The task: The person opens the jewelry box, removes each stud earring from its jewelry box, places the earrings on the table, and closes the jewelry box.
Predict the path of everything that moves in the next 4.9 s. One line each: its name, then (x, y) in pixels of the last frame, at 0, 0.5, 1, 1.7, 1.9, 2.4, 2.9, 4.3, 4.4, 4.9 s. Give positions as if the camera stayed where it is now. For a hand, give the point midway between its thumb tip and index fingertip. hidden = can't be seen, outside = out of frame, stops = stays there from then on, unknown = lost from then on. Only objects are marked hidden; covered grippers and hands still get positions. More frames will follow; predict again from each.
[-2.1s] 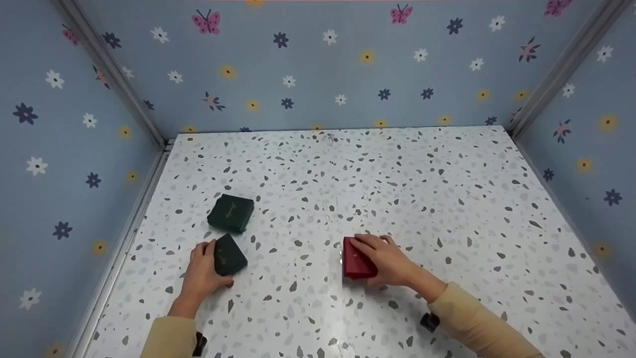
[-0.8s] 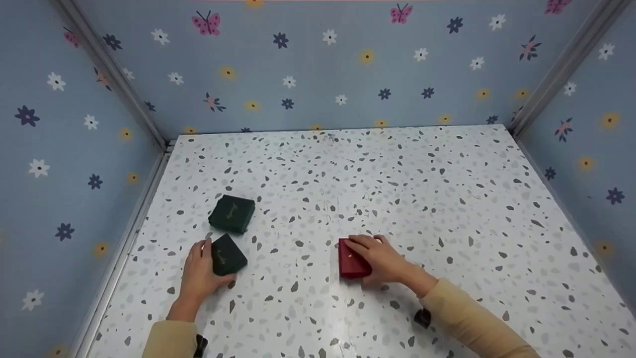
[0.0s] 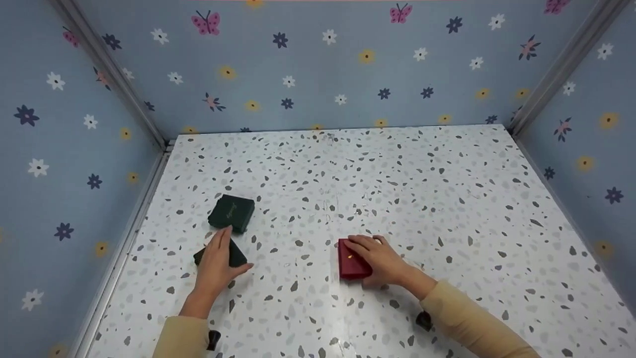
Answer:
left hand: (235, 240) (259, 239) (281, 237) (303, 244) (308, 246) (321, 250) (329, 251) (336, 251) stops

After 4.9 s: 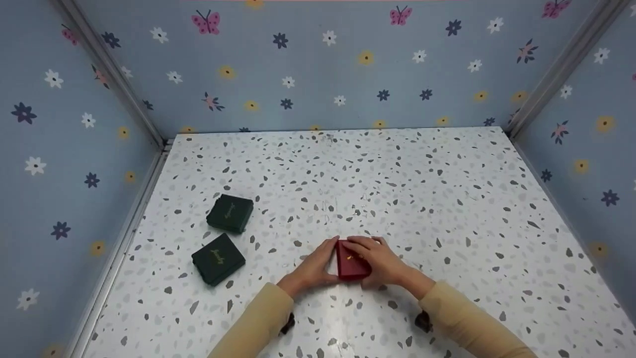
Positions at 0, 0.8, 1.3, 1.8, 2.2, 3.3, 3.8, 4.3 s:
red jewelry box lid: (356, 258) (356, 257) (357, 257) (357, 256) (357, 256) (365, 254) (381, 249) (396, 250)
right hand: (346, 257) (346, 258) (345, 258) (345, 257) (344, 257) (353, 256) (368, 251) (382, 250)

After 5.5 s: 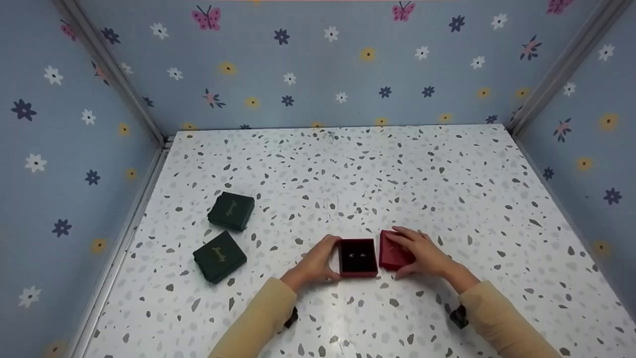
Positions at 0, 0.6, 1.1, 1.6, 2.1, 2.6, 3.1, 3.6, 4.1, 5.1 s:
right hand: (384, 249) (376, 240) (367, 240) (360, 244) (356, 249) stops

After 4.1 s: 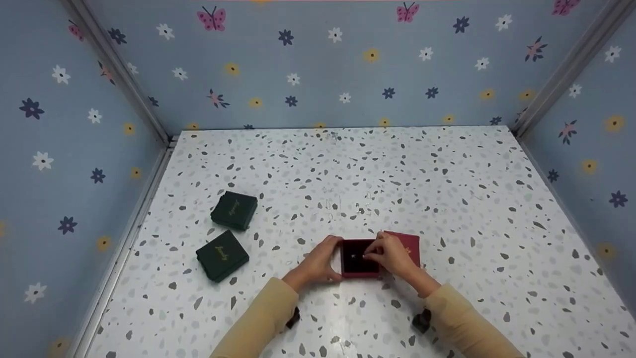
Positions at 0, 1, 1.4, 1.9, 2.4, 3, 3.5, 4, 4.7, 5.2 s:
small stud earring: (365, 257) (364, 256) (364, 250) (364, 241) (361, 231) (356, 220) (351, 213) (350, 209) stops
right hand: (357, 250) (357, 250) (358, 244) (358, 235) (355, 224) (350, 213) (346, 207) (345, 203) stops

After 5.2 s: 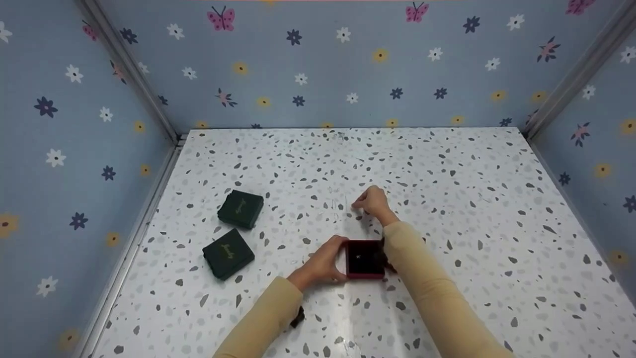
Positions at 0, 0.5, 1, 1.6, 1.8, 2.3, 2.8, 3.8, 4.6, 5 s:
right hand: (347, 200) (348, 202) (348, 201) (351, 199) (354, 199) (355, 202) (352, 211) (353, 234) (351, 246) (351, 249)

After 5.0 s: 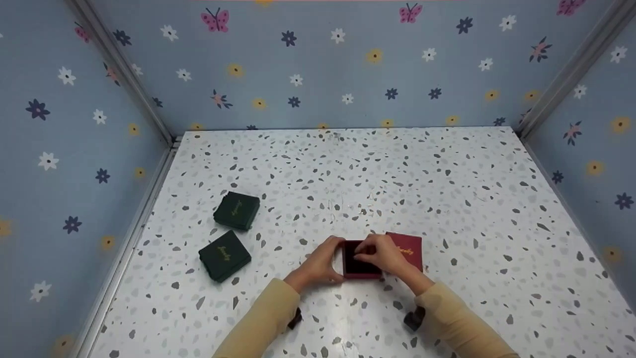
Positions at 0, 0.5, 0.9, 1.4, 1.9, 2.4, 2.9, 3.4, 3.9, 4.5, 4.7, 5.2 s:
small stud earring: (355, 257) (355, 258) (355, 258) (356, 257) (355, 253) (354, 248) (354, 238) (350, 221) (350, 215) stops
right hand: (348, 250) (348, 252) (348, 251) (348, 251) (348, 247) (348, 242) (347, 230) (343, 216) (343, 208) stops

